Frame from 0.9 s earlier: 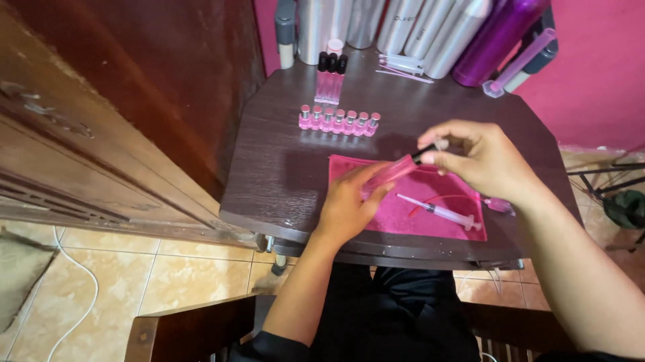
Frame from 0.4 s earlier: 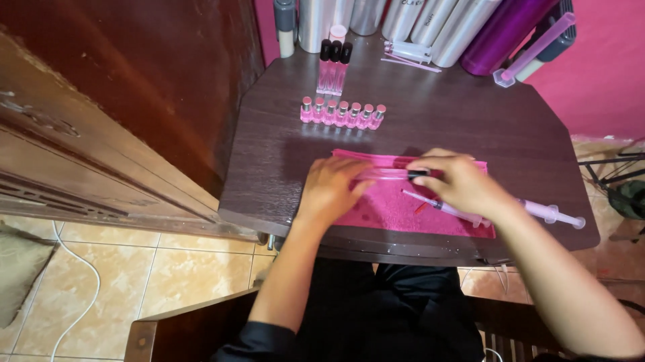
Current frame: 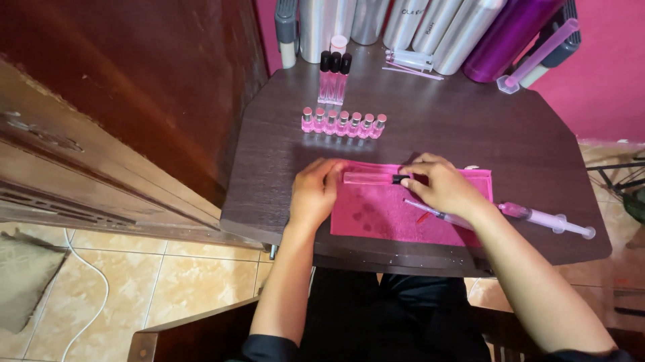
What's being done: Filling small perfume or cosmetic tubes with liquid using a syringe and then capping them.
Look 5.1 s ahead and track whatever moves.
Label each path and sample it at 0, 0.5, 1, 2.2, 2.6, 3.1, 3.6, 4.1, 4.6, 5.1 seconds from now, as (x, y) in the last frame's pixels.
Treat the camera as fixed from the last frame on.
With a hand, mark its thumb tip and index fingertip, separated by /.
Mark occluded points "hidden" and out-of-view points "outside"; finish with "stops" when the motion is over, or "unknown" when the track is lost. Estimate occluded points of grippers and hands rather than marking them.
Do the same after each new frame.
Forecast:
left hand: (344, 169)/(346, 170) (344, 171)/(354, 166) (355, 185)/(352, 176) (353, 183)/(350, 164) (353, 184)/(349, 164) (353, 189)/(355, 174) (358, 195)/(360, 179) (359, 192)/(359, 168) (359, 199)/(357, 181) (356, 197)/(354, 181)
right hand: (406, 184)/(400, 172) (410, 184)/(405, 169) (407, 187)/(403, 175) (400, 191)/(400, 176) (402, 188)/(399, 171) (404, 191)/(403, 178) (403, 195)/(402, 182) (399, 183)/(399, 173) (399, 198)/(397, 184) (387, 182)/(382, 172)

